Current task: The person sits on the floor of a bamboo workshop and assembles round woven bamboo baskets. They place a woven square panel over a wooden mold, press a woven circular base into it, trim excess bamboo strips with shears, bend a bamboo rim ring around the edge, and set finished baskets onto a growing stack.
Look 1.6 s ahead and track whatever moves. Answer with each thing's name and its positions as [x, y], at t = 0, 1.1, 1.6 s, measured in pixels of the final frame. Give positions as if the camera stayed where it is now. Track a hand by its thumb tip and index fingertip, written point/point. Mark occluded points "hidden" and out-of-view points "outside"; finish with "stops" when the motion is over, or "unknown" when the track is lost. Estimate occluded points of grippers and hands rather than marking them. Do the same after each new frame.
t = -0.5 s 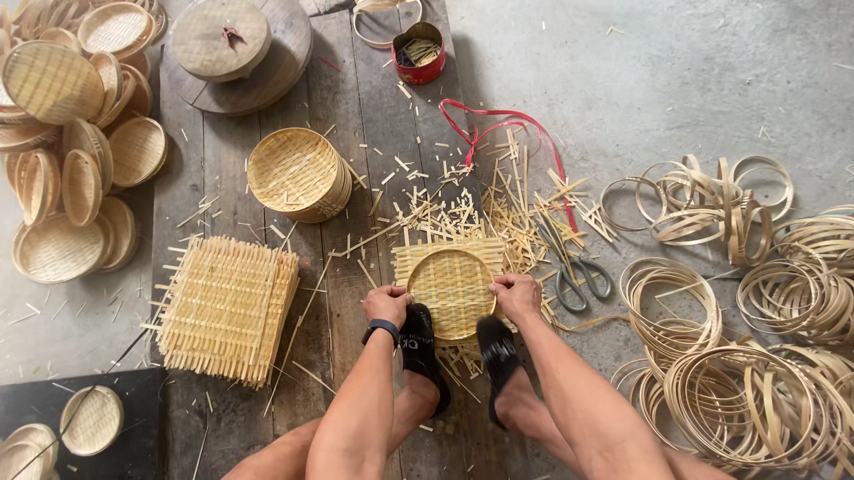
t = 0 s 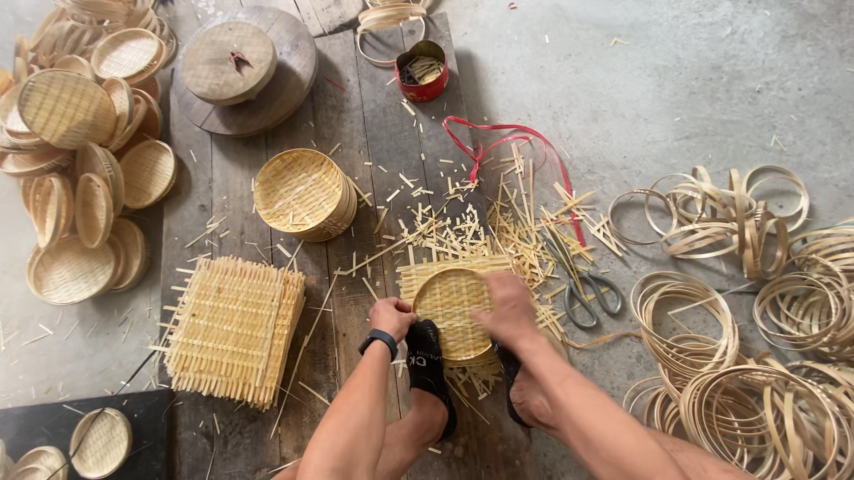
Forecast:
left hand: [414, 314]/[408, 311] [454, 275]/[454, 270] [455, 273]/[454, 269]
right hand: [469, 322]/[476, 291] [448, 362]/[441, 319] [449, 356]/[444, 325]

